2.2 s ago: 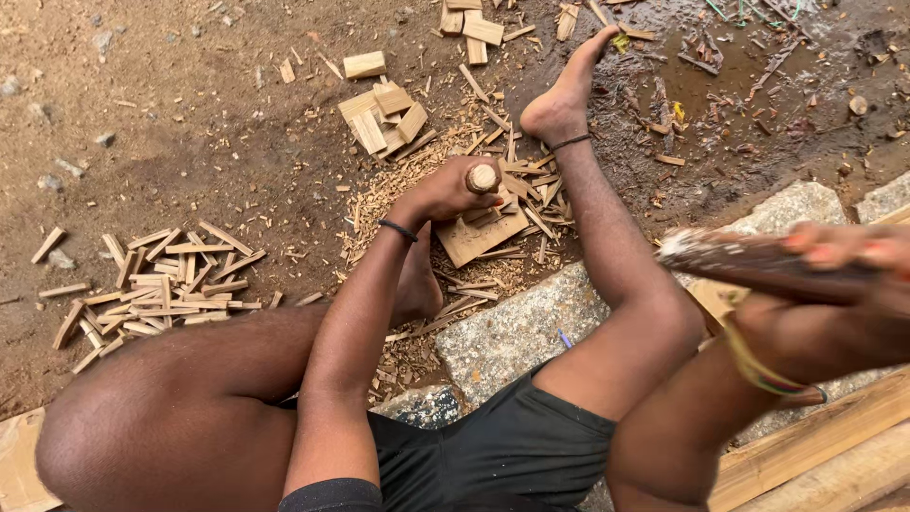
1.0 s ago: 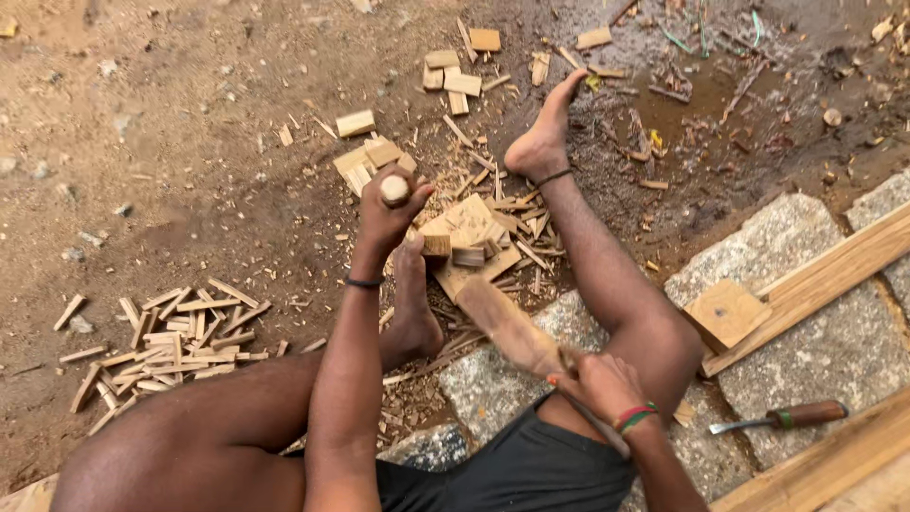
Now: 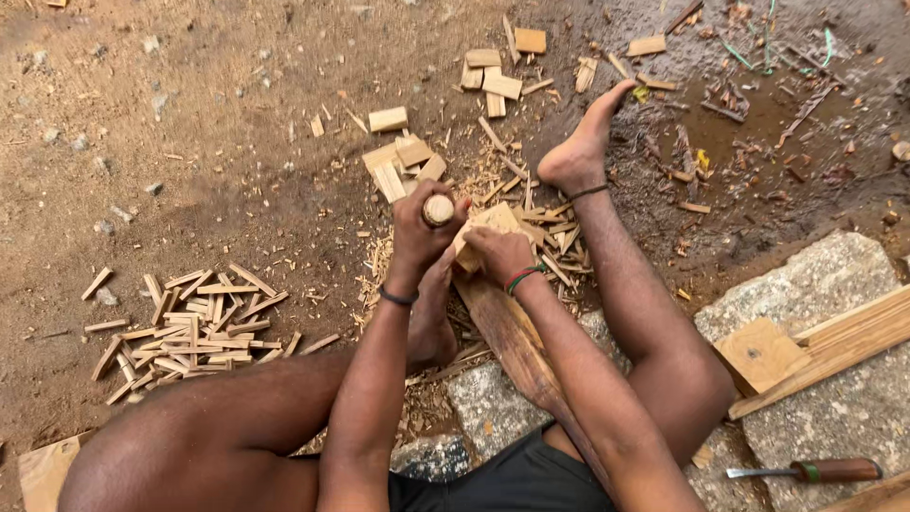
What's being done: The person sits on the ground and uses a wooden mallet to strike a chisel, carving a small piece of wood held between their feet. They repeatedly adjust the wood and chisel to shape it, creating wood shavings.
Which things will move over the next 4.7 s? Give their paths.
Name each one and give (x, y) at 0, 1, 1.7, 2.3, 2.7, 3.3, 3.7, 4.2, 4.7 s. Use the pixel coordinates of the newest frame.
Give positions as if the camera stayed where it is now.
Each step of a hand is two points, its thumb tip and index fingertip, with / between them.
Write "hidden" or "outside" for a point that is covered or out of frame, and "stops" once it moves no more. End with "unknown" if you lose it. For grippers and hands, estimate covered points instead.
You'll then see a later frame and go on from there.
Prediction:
wooden paddle-shaped mallet: (522, 358) (522, 358) (560, 390) (886, 411) outside (878, 378) (547, 291) (744, 341) (744, 350)
wide chisel with wooden handle: (438, 215) (454, 223) (513, 247) (488, 228) (501, 231) (502, 238) (493, 235) (481, 232) (499, 232)
small rectangular wood block: (471, 253) (511, 272) stops
left hand: (465, 204)/(449, 201) (490, 217)/(475, 212) (538, 259)/(533, 245) (517, 246)/(501, 238) (527, 248)/(521, 225) (531, 253)/(513, 244) (516, 263)/(506, 253) (514, 245)/(503, 236) (524, 249)/(510, 241)
right hand: (479, 255)/(472, 242) (555, 365)/(579, 324) (593, 457)/(607, 430) (673, 398)/(698, 394) (753, 404)/(798, 392) (882, 348)/outside (594, 342)/(613, 316) (645, 380)/(664, 382) (648, 388)/(663, 391)

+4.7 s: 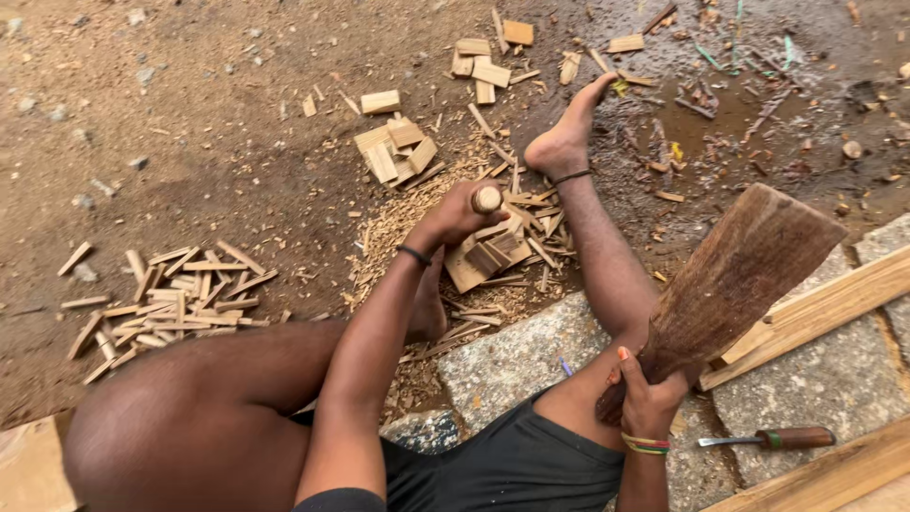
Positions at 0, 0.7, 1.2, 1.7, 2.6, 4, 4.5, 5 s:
wooden paddle-shaped mallet: (711, 299) (641, 284) (660, 273) (796, 302) (680, 240) (714, 252) (706, 244) (838, 313)
right hand: (622, 352)/(635, 354) (590, 350)/(620, 346) (587, 343)/(609, 343) (795, 283)/(822, 283) (597, 312)/(609, 308) (606, 312)/(631, 312) (598, 311)/(621, 313) (726, 281)/(761, 278)

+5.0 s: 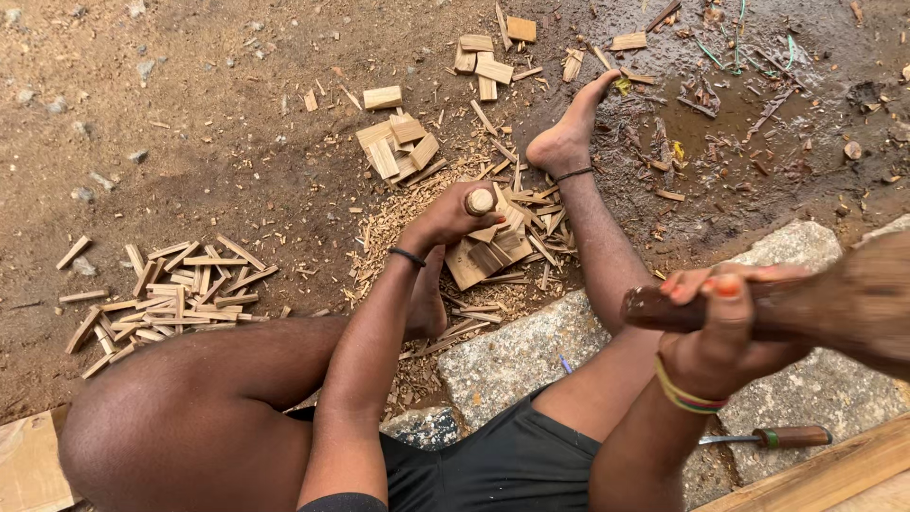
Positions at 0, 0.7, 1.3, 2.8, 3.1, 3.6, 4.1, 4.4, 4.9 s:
wooden paddle-shaped mallet: (832, 306) (553, 248) (657, 276) (808, 272) (505, 228) (696, 238) (722, 231) (718, 226) (789, 264)
wide chisel with wooden handle: (479, 205) (464, 237) (467, 203) (476, 203) (471, 201) stops
left hand: (502, 221)/(490, 213) (487, 240)/(481, 219) (497, 215)/(478, 210) (499, 223)/(491, 212) (489, 225)/(485, 212) (489, 213)/(472, 207) stops
right hand: (722, 277)/(757, 274) (555, 325)/(586, 313) (594, 348)/(614, 341) (684, 267)/(715, 261) (567, 292)/(577, 272) (609, 318)/(632, 329) (608, 317)/(625, 323) (602, 312)/(624, 322) (651, 273)/(679, 269)

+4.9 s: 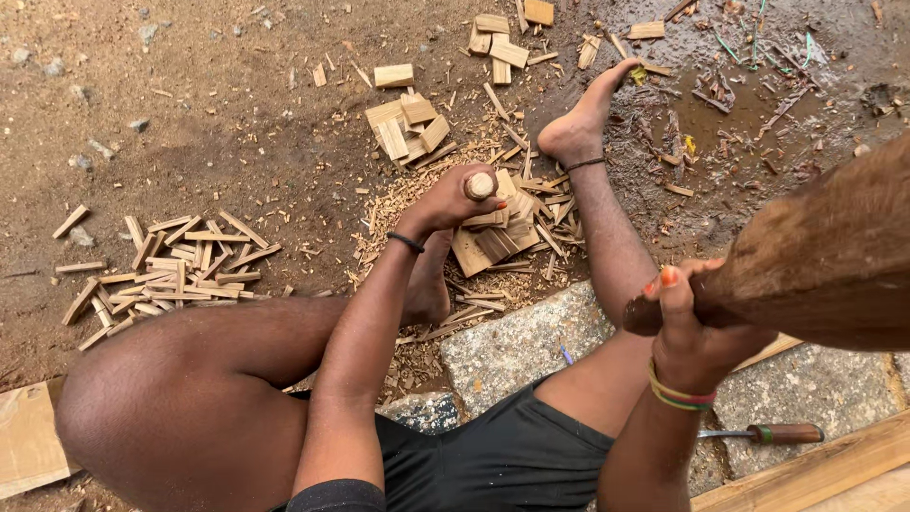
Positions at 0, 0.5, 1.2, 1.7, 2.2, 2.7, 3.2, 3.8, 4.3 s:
wooden paddle-shaped mallet: (813, 267) (535, 204) (648, 254) (650, 238) (716, 204) (793, 224) (562, 220) (635, 242) (628, 235)
right hand: (670, 271)/(697, 267) (566, 288)/(595, 271) (592, 332)/(617, 322) (596, 323)/(617, 316) (605, 296)/(638, 309) (646, 271)/(665, 272) (578, 303)/(603, 289) (594, 319)/(606, 316) (594, 317)/(608, 315)

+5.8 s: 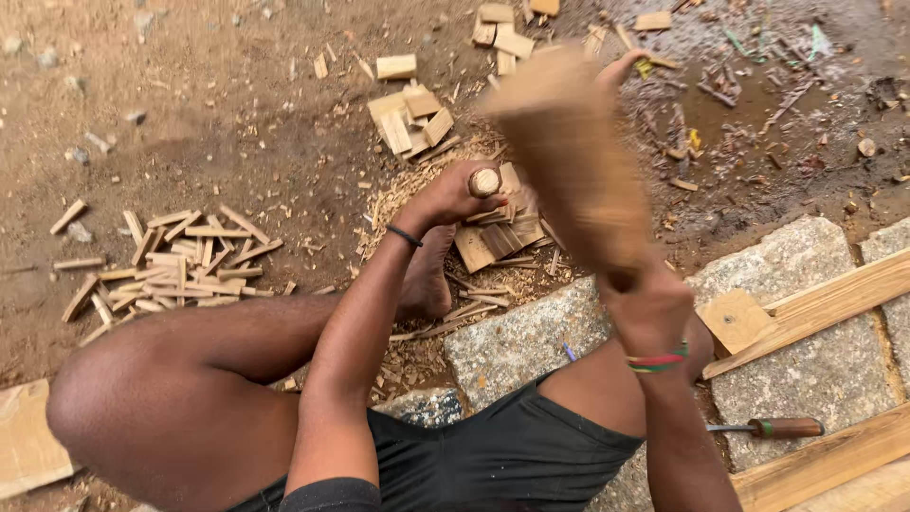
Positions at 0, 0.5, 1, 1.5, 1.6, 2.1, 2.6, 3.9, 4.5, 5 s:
wooden paddle-shaped mallet: (580, 181) (603, 226) (615, 341) (482, 368) (450, 378) (432, 349) stops
wide chisel with wooden handle: (483, 185) (442, 197) (415, 155) (442, 131) (405, 119) (151, 28) (245, 138) (206, 171) (207, 174) (189, 165)
small rectangular wood block: (488, 215) (488, 215) (488, 215) (488, 215) (488, 215) (488, 215) (458, 204) (433, 88) (447, 72) (447, 72)
left hand: (498, 209)/(484, 199) (474, 204)/(463, 199) (442, 133)/(430, 137) (508, 155)/(497, 142) (477, 136)/(468, 130) (257, 56)/(245, 39) (307, 163)/(310, 147) (276, 193)/(272, 174) (273, 187)/(259, 174) (259, 176)/(253, 154)
right hand: (602, 265)/(628, 256) (586, 320)/(611, 305) (585, 417)/(586, 415) (510, 432)/(522, 400) (480, 442)/(486, 413) (453, 201)/(484, 168) (452, 224)/(472, 191) (420, 141)/(449, 108) (404, 156)/(412, 148) (500, 209)/(511, 171)

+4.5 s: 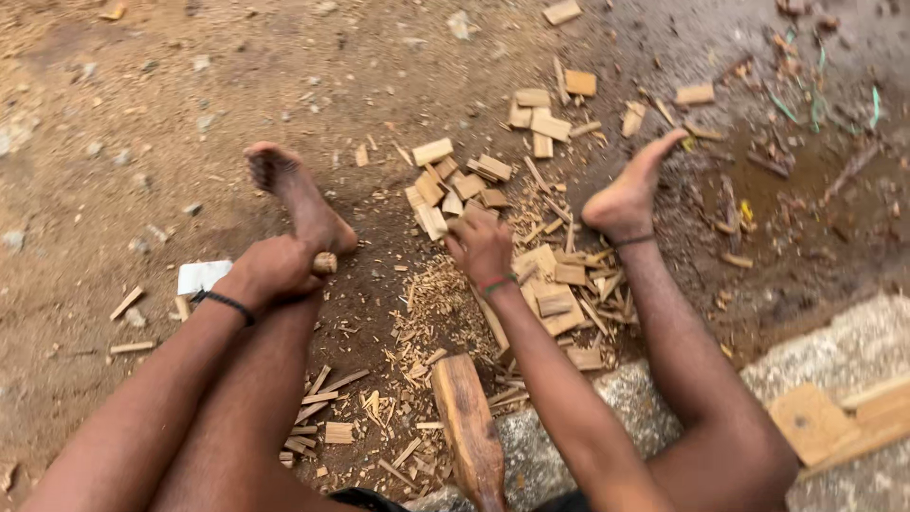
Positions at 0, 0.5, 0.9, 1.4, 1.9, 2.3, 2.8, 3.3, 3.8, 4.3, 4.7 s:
small flat split wood piece: (555, 300) (555, 300) (555, 300) (555, 300) (540, 306) (521, 277) (586, 254) (661, 240) (533, 259) (461, 171) (465, 165)
left hand: (319, 278)/(306, 264) (306, 270)/(300, 247) (304, 272)/(297, 249) (304, 270)/(297, 250) (304, 274)/(295, 265) (307, 277)/(295, 269) (310, 274)/(305, 258) (311, 275)/(299, 258) (304, 275)/(295, 258) (311, 278)/(303, 256) (308, 270)/(290, 257)
right hand: (444, 239)/(452, 230) (544, 286)/(554, 246) (571, 280)/(579, 265) (558, 296)/(571, 289) (534, 317)/(549, 293) (519, 280)/(516, 253) (574, 260)/(589, 255) (644, 238)/(645, 225) (535, 266)/(530, 252) (469, 219)/(487, 163) (511, 362)/(510, 336)

